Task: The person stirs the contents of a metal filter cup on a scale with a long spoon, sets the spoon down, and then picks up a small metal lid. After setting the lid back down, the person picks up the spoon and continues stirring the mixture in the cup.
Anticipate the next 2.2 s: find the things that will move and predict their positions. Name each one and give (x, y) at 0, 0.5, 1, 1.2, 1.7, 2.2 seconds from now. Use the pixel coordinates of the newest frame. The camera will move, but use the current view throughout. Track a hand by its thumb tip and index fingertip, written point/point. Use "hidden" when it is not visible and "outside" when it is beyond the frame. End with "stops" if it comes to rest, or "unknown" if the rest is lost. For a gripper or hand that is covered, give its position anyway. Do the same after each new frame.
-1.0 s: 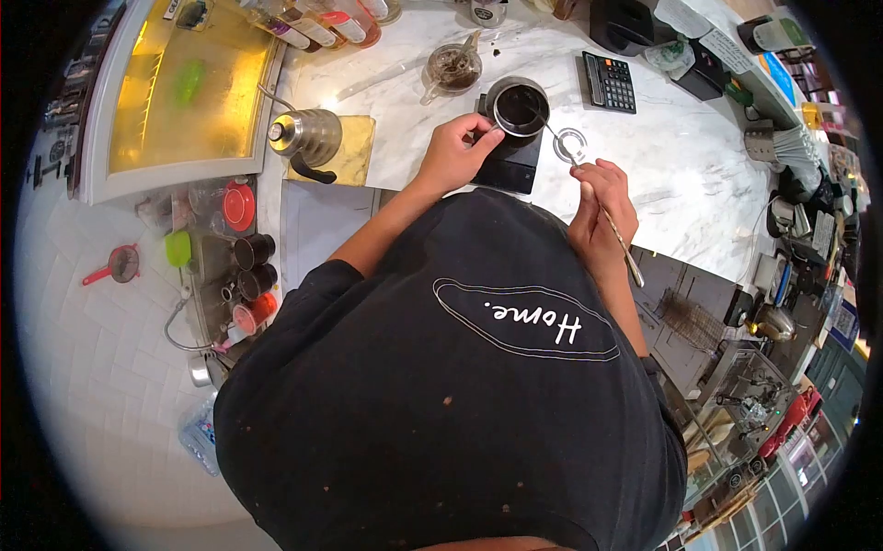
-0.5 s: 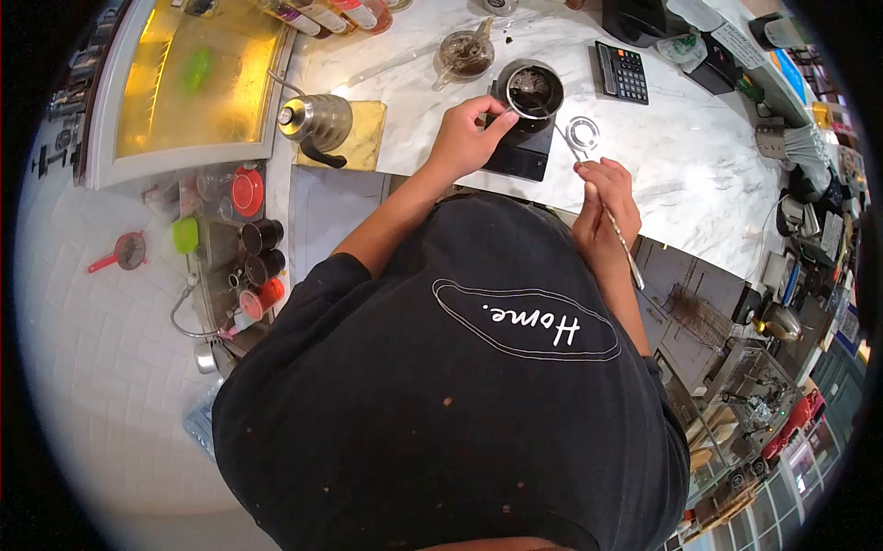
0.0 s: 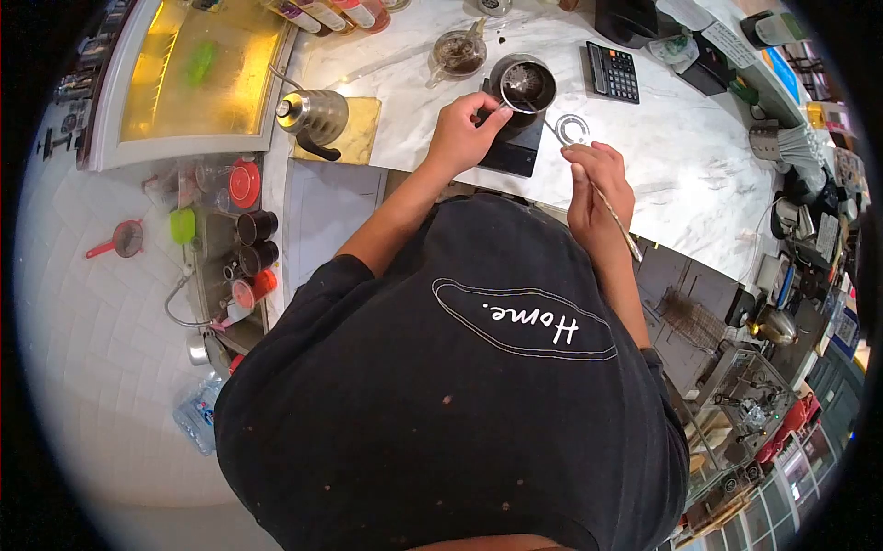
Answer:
long metal bar spoon: (586, 175) (612, 160) (614, 153) (629, 133) (615, 121) (615, 122)
right hand: (574, 159)/(571, 153) (604, 152)/(600, 148) (606, 142)/(598, 138) (638, 122)/(615, 123) (644, 121)/(623, 117) (643, 122)/(624, 119)

